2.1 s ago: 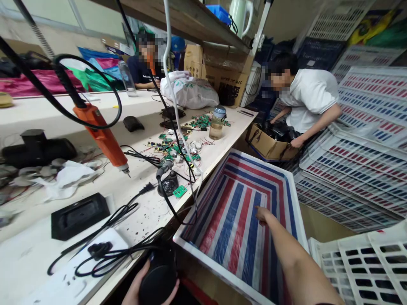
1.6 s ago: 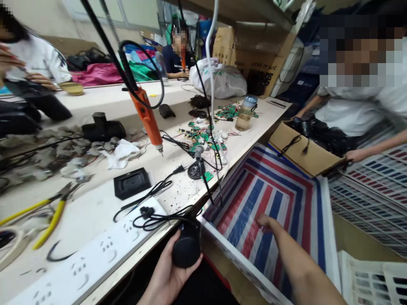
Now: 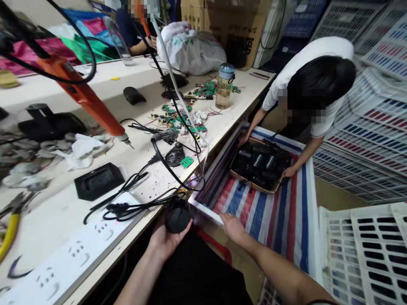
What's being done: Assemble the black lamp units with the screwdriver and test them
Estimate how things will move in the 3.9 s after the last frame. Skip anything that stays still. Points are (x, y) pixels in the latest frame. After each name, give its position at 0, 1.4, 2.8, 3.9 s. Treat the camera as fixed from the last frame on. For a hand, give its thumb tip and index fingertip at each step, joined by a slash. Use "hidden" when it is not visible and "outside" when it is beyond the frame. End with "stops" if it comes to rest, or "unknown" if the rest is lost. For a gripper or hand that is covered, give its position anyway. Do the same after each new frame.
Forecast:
black lamp unit with cord: (177, 216) (170, 219) (172, 243) (179, 240)
left hand: (171, 212)/(179, 207) (162, 215)/(174, 209) (165, 226)/(181, 233) (183, 246)/(183, 219)
right hand: (218, 224)/(218, 218) (218, 224)/(219, 219) (115, 217)/(120, 211) (195, 239)/(199, 223)

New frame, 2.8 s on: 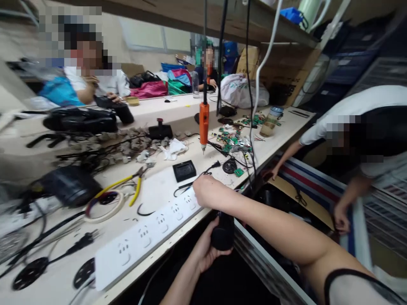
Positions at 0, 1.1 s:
black lamp unit with cord: (223, 233) (232, 230)
left hand: (219, 217)/(229, 228) (237, 235)/(231, 217)
right hand: (196, 195)/(197, 193) (249, 231)/(250, 221)

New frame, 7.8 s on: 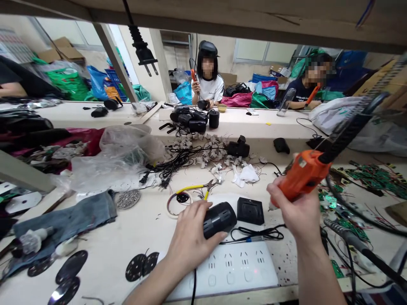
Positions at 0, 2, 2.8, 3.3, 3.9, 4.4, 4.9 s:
black lamp unit with cord: (218, 220) hidden (223, 224) (224, 227) (208, 230) (210, 231) (210, 225)
orange electric screwdriver: (299, 178) (298, 202) (251, 185) (255, 184) (203, 185) (205, 198) (200, 254)
right hand: (271, 183)/(281, 177) (325, 206)/(256, 188) (270, 191)/(233, 182) (278, 188)/(239, 179) (236, 187)/(202, 187) (250, 205)/(212, 191) (244, 261)/(209, 231)

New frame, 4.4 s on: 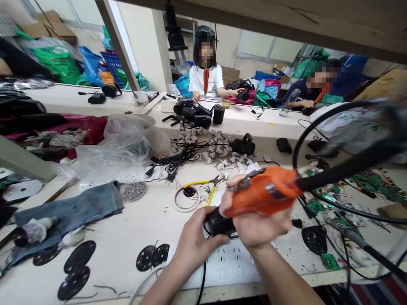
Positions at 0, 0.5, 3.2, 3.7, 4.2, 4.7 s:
orange electric screwdriver: (262, 192) (255, 235) (323, 184) stops
black curved lamp cover: hidden hidden (226, 164) (208, 190) (202, 202) (201, 206)
left hand: (224, 236)/(217, 211) (221, 229)/(218, 215) (189, 192)/(191, 185) (191, 197)/(188, 186) (185, 208)/(181, 199) (181, 213)/(178, 209)
right hand: (287, 200)/(240, 186) (280, 253)/(236, 224) (238, 173)/(248, 179) (222, 202)/(233, 204) (222, 196)/(225, 194) (217, 194)/(219, 195)

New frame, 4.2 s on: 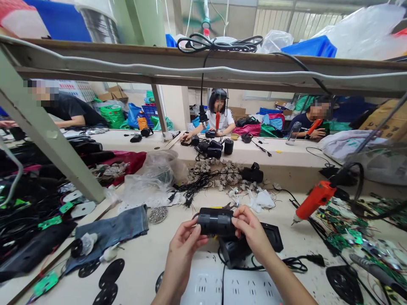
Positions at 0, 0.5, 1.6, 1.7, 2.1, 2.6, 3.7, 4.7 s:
black curved lamp cover: (216, 223) (216, 228) (206, 219) (207, 219) (208, 222) (210, 222) (257, 204) (250, 214)
left hand: (203, 226)/(198, 221) (199, 233)/(196, 229) (212, 237)/(205, 228) (210, 236)/(206, 231) (200, 237)/(202, 239) (208, 240)/(203, 224) (237, 265)/(227, 225) (234, 257)/(224, 233)
right hand: (233, 217)/(236, 217) (229, 216)/(231, 218) (219, 205)/(209, 199) (218, 204)/(208, 199) (219, 206)/(210, 201) (225, 209)/(219, 204) (270, 200)/(271, 193) (257, 208)/(258, 200)

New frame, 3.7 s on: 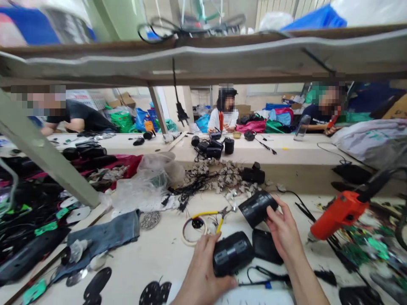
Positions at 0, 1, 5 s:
black curved lamp cover: (258, 208) (251, 219) (266, 211)
left hand: (230, 281)/(221, 234) (226, 273)/(216, 243) unknown
right hand: (268, 207)/(271, 198) (253, 216)/(256, 206) unknown

